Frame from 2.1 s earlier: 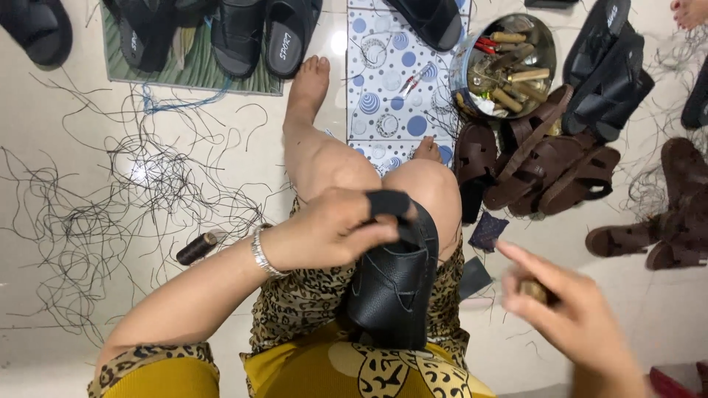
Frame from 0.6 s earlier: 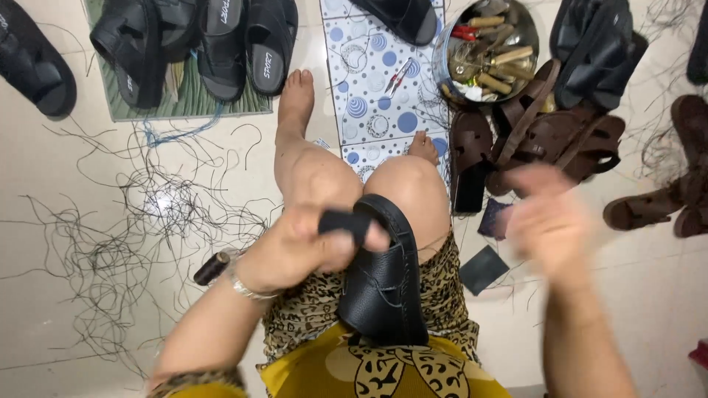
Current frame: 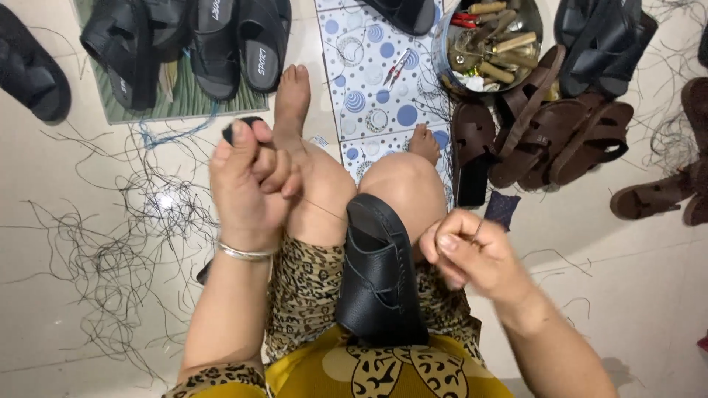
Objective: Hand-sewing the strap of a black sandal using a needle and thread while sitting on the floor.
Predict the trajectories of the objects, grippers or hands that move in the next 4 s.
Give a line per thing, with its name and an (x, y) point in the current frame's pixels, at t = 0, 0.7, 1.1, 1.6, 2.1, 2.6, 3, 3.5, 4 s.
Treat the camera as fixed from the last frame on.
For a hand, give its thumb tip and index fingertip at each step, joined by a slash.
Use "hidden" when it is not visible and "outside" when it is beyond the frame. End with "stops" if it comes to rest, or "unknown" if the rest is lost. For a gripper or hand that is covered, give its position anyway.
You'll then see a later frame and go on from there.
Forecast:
wooden-handled sewing awl: (451, 254) (455, 251) (411, 246) (424, 250) (434, 258) (445, 265) (457, 266) (474, 266) (527, 206)
black sewing thread: (325, 210) (325, 186) (326, 185) (390, 243) (436, 236) (443, 221) (320, 221) (444, 223) (318, 233)
left hand: (236, 118)/(268, 132) (392, 272)/(353, 282) (394, 264)/(387, 267) (358, 283)/(365, 271) (365, 238)/(366, 218) (348, 242)/(337, 238) (239, 185)/(237, 181) (309, 244)/(325, 271) (261, 189)/(265, 205)
right hand: (448, 231)/(444, 246) (463, 273)/(420, 246) (426, 256)/(422, 239) (425, 262)/(424, 241) (520, 281)/(500, 256) (439, 240)/(433, 234) outside/(702, 149) (444, 271)/(435, 268) (502, 204)/(510, 177)

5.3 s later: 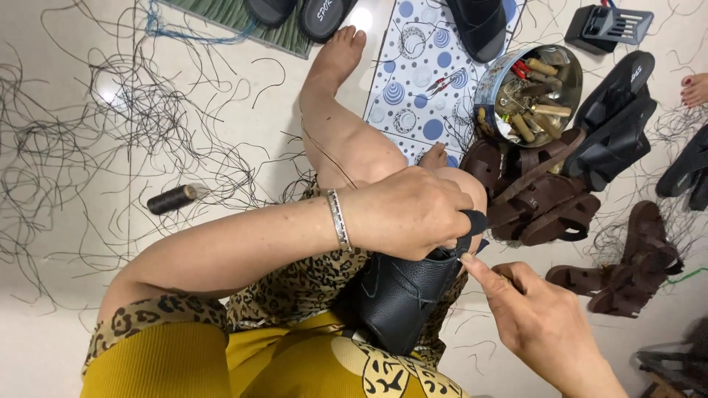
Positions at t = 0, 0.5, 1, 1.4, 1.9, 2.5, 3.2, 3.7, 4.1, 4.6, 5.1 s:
black leather sandal: (407, 284) (408, 279) (414, 279) (412, 280) (424, 280) (410, 284) (418, 282) (416, 281) (417, 284) (436, 276) (426, 271)
wooden-handled sewing awl: (482, 271) (466, 256) (474, 267) (488, 275) (486, 271) (491, 279) (468, 264) (468, 268) (561, 310) (478, 279) (506, 266)
black sewing thread: (336, 166) (336, 166) (381, 200) (418, 228) (463, 262) (340, 181) (357, 182) (440, 248) (500, 277) (472, 249) (468, 257)
left hand: (445, 237)/(436, 233) (443, 233)/(439, 230) (420, 298)/(417, 291) (422, 255)/(420, 251) (424, 219)/(425, 212) (440, 238)/(445, 242) (412, 244)/(396, 244) (418, 250)/(412, 250) (426, 236)/(422, 229) (422, 232)/(435, 222) (445, 210)/(455, 135)
right hand: (498, 297)/(470, 255) (478, 272)/(481, 260) (478, 285)/(476, 264) (497, 291)/(474, 265) (496, 293)/(480, 264) (504, 300)/(473, 261) (475, 279)/(476, 262) (472, 279)/(477, 264) (541, 321)/(536, 270) (480, 267)/(480, 246) (596, 234)/(597, 217)

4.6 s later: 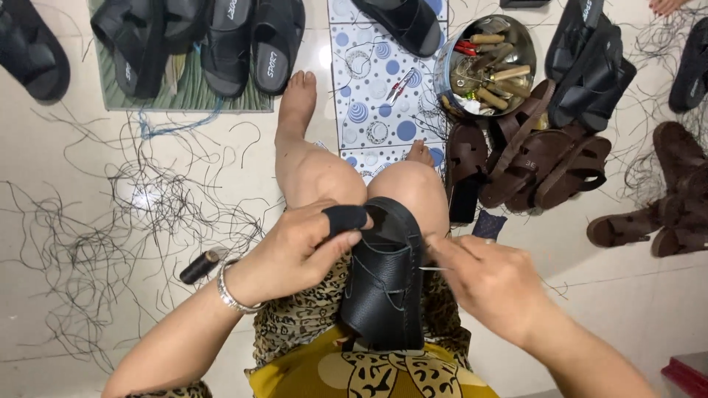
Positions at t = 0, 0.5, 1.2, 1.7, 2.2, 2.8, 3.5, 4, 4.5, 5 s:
black leather sandal: (384, 276) (385, 275) (385, 275) (393, 246) (419, 308) (413, 237) (368, 282) (359, 274) (358, 269) (352, 270)
wooden-handled sewing awl: (442, 269) (468, 248) (502, 221) hidden hidden hidden (456, 256) (443, 243) (431, 235) (439, 233)
black sewing thread: (425, 241) (434, 249) (433, 239) (322, 185) (317, 192) (323, 204) (432, 234) hidden hidden hidden
left hand: (353, 240)/(364, 227) (330, 217)/(334, 149) (192, 113)/(222, 128) (228, 204)/(235, 194) (252, 222)/(257, 206) (294, 223)/(293, 205) (376, 227)/(367, 210) (377, 226)/(371, 222) (373, 219)/(374, 222) (374, 219)/(371, 224)
right hand: (443, 256)/(434, 237) (574, 189)/(569, 172) (483, 219)/(478, 211) (397, 305)/(418, 233) (459, 317)/(448, 277) (405, 277)/(434, 222) (455, 271)/(435, 237) (449, 261)/(410, 233) (441, 252)/(415, 230) (442, 254)/(407, 232)

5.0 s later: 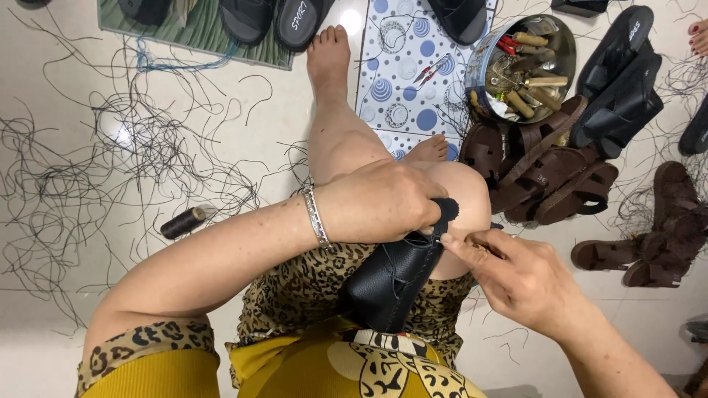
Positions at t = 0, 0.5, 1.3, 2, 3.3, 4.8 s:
black leather sandal: (395, 271) (394, 301) (409, 300) (424, 287) (445, 218) (445, 218)
wooden-handled sewing awl: (480, 244) (463, 269) (513, 287) (459, 264) hidden hidden
left hand: (416, 220)/(413, 225) (319, 95)/(391, 177) (410, 238)/(408, 244) (421, 289)/(395, 287) (439, 287)/(434, 281) (227, 149)/(237, 165)
right hand: (478, 265)/(448, 239) (478, 275)/(464, 253) (587, 346)/(564, 327) (462, 273)/(465, 252) (437, 272)/(437, 263) (513, 286)/(503, 241)

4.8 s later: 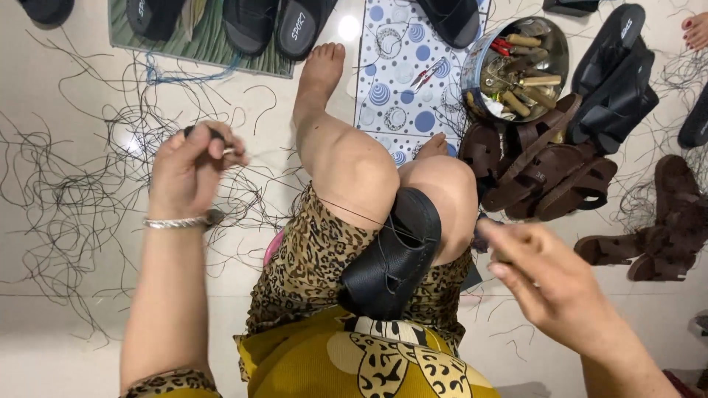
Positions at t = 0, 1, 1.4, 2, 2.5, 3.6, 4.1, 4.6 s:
black leather sandal: (393, 254) (383, 272) (381, 269) (381, 264) (389, 268) (406, 266) stops
wooden-handled sewing awl: hidden (473, 254) (466, 237) (439, 250) (437, 251) hidden hidden (482, 260)
black sewing thread: (348, 210) hidden hidden (312, 204) (407, 237) (447, 248) (389, 207) (366, 209)
left hand: (216, 138)/(226, 155) (411, 224)/(402, 219) (412, 220)/(401, 213) (379, 255)/(365, 257) (393, 245)/(394, 239) (400, 271)/(413, 251) (331, 197)/(358, 182) (361, 183)/(342, 183)
right hand: (494, 268)/(484, 226) (489, 276)/(453, 239) (472, 254)/(445, 236) (448, 261)/(449, 246) (446, 258)/(447, 240) (479, 257)/(467, 249) (448, 265)/(443, 238) (493, 221)/(480, 250)

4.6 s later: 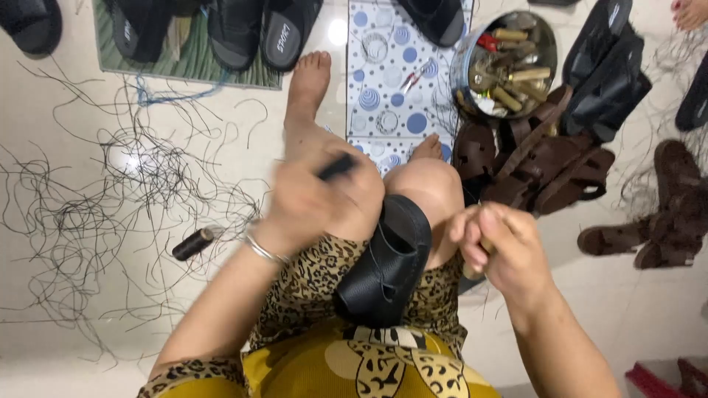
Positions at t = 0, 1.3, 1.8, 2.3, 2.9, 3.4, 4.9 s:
black leather sandal: (385, 262) (372, 271) (389, 258) (391, 265) (386, 264) (386, 264) (380, 270)
wooden-handled sewing awl: (478, 256) (446, 240) (430, 239) (474, 241) (466, 277) hidden (467, 245)
black sewing thread: (360, 210) hidden (310, 206) (444, 240) (436, 251) (445, 239) hidden
left hand: (352, 185)/(334, 185) (398, 226)/(390, 219) (391, 275)/(376, 274) (398, 237)/(385, 235) (395, 241)/(399, 189) (343, 277)/(302, 282) (394, 224)/(385, 225)
right hand: (488, 217)/(476, 246) (454, 259)/(436, 234) (444, 250)/(439, 232) (528, 268)/(489, 231) (462, 282)/(444, 263) (705, 185)/(684, 206) (474, 265)/(442, 242)

